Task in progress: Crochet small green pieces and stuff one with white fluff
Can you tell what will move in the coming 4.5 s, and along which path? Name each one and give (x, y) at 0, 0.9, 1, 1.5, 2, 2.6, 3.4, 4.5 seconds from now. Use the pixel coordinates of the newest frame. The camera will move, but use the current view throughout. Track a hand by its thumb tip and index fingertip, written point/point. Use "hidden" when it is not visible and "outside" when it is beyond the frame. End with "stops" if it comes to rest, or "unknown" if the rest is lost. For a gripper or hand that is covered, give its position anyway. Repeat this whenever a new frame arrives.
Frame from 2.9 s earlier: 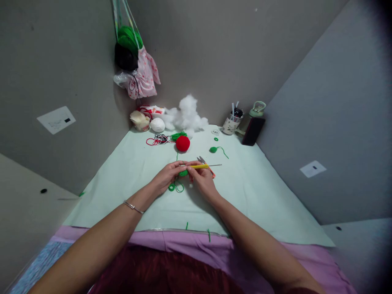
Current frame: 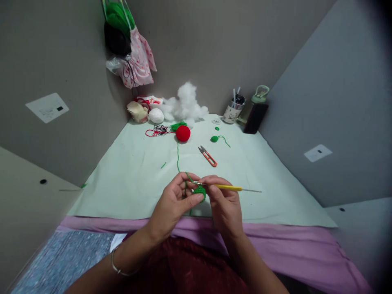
yellow crochet hook: (228, 188) (233, 188) (233, 188) (226, 137) (225, 140) (238, 137) (224, 155) (224, 155)
small green crochet piece with yarn tail: (199, 194) (203, 196) (204, 196) (191, 158) (192, 167) (193, 169) (193, 166) (189, 167)
left hand: (205, 195)/(198, 182) (210, 202)/(200, 196) (210, 203)/(201, 195) (198, 152)/(193, 154) (199, 161)/(197, 161) (199, 164)/(197, 166) (197, 161)/(193, 162) (196, 161)/(193, 163)
right hand: (210, 186)/(207, 182) (209, 179)/(203, 175) (209, 177)/(203, 174) (218, 132)/(211, 142) (220, 136)/(210, 144) (232, 133)/(223, 137) (195, 160)/(196, 160) (207, 150)/(207, 150)

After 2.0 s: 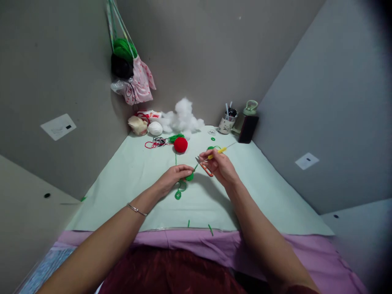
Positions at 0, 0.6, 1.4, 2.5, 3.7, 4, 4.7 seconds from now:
yellow crochet hook: (218, 152) (231, 149) (221, 166) stops
small green crochet piece with yarn tail: (189, 177) (190, 180) (190, 177) (186, 177) (185, 170) (184, 170) (189, 177)
left hand: (195, 172)/(194, 172) (196, 175)/(194, 176) (193, 172)/(191, 173) (193, 172)/(190, 174) (191, 172)/(188, 168) (188, 172)/(187, 165) (195, 176)/(192, 174)
right hand: (214, 148)/(205, 156) (224, 146)/(217, 149) (192, 171)/(193, 171) (203, 161)/(203, 161) (200, 165)/(202, 167) (200, 164)/(202, 165) (206, 157)/(206, 156)

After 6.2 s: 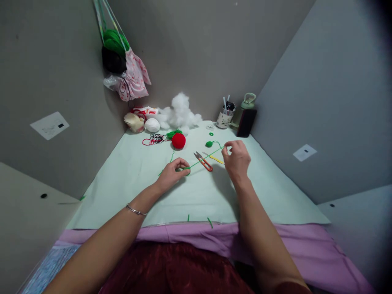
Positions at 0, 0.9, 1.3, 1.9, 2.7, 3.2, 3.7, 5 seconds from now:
small green crochet piece with yarn tail: (186, 170) (184, 167) (187, 166) (198, 151) (177, 160) (176, 165) stops
small wad of white fluff: hidden hidden hidden hidden hidden hidden (195, 126) (169, 150)
left hand: (190, 171)/(188, 168) (186, 169)/(187, 164) (187, 168)/(192, 164) (177, 155)/(174, 152) (178, 160)/(179, 160) (179, 168)/(183, 162) (173, 152)/(172, 147) (161, 141)/(173, 144)
right hand: (228, 148)/(225, 148) (192, 162)/(190, 159) (186, 167)/(190, 176) (202, 153)/(201, 162) (197, 164)/(193, 160) (190, 128)/(183, 124) (195, 126)/(193, 128) (174, 136)/(177, 145)

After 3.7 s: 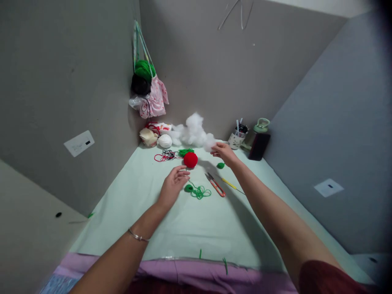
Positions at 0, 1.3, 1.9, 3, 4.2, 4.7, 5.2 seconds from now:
small green crochet piece with yarn tail: (189, 189) (189, 189) (189, 189) hidden (186, 179) (190, 184) (189, 177)
small wad of white fluff: (209, 147) (186, 175) (183, 179) (184, 191) (182, 189) (183, 194) (173, 186)
left hand: (188, 175)/(186, 168) (178, 165)/(188, 166) (187, 176)/(184, 174) (193, 177)/(193, 173) (187, 176)/(184, 176) (193, 181)/(188, 182) (181, 171)/(177, 172)
right hand: (209, 147)/(206, 148) (195, 164)/(196, 172) (199, 149)/(198, 147) (190, 186)/(185, 180) (193, 185)/(194, 191) (192, 187)/(193, 190) (198, 151)/(195, 153)

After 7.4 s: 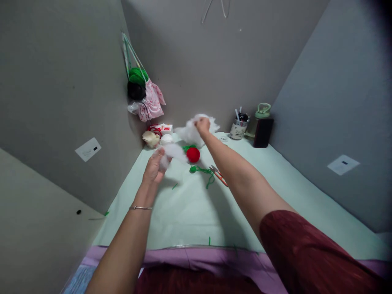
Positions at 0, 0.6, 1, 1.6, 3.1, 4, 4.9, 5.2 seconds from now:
small wad of white fluff: (170, 155) (170, 159) (170, 162) (167, 166) (189, 187) (193, 181) (193, 174) (194, 176)
right hand: (187, 122)/(189, 119) (180, 136)/(176, 134) (176, 142)/(176, 146) (191, 134)/(188, 133) (203, 164)/(204, 172) (196, 167)/(195, 177) (201, 175)/(203, 181) (201, 178)/(200, 182)

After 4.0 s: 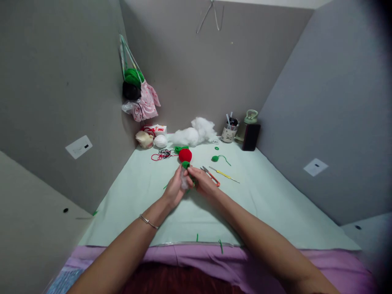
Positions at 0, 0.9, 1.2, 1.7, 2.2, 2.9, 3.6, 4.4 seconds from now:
small green crochet piece with yarn tail: (186, 165) hidden hidden (186, 171) hidden hidden (188, 175) (186, 171)
left hand: (183, 162)/(187, 171) (187, 175)/(185, 167) (185, 179)/(186, 176) (184, 176)/(182, 174) (191, 175)/(186, 173) (189, 177)/(185, 170) (187, 177)/(183, 172) (186, 173)/(180, 171)
right hand: (187, 167)/(186, 177) (192, 175)/(194, 181) (192, 178)/(191, 182) (188, 179)/(189, 184) (188, 174)/(194, 180) (191, 175)/(195, 179) (186, 172)/(194, 180) (188, 178)/(191, 181)

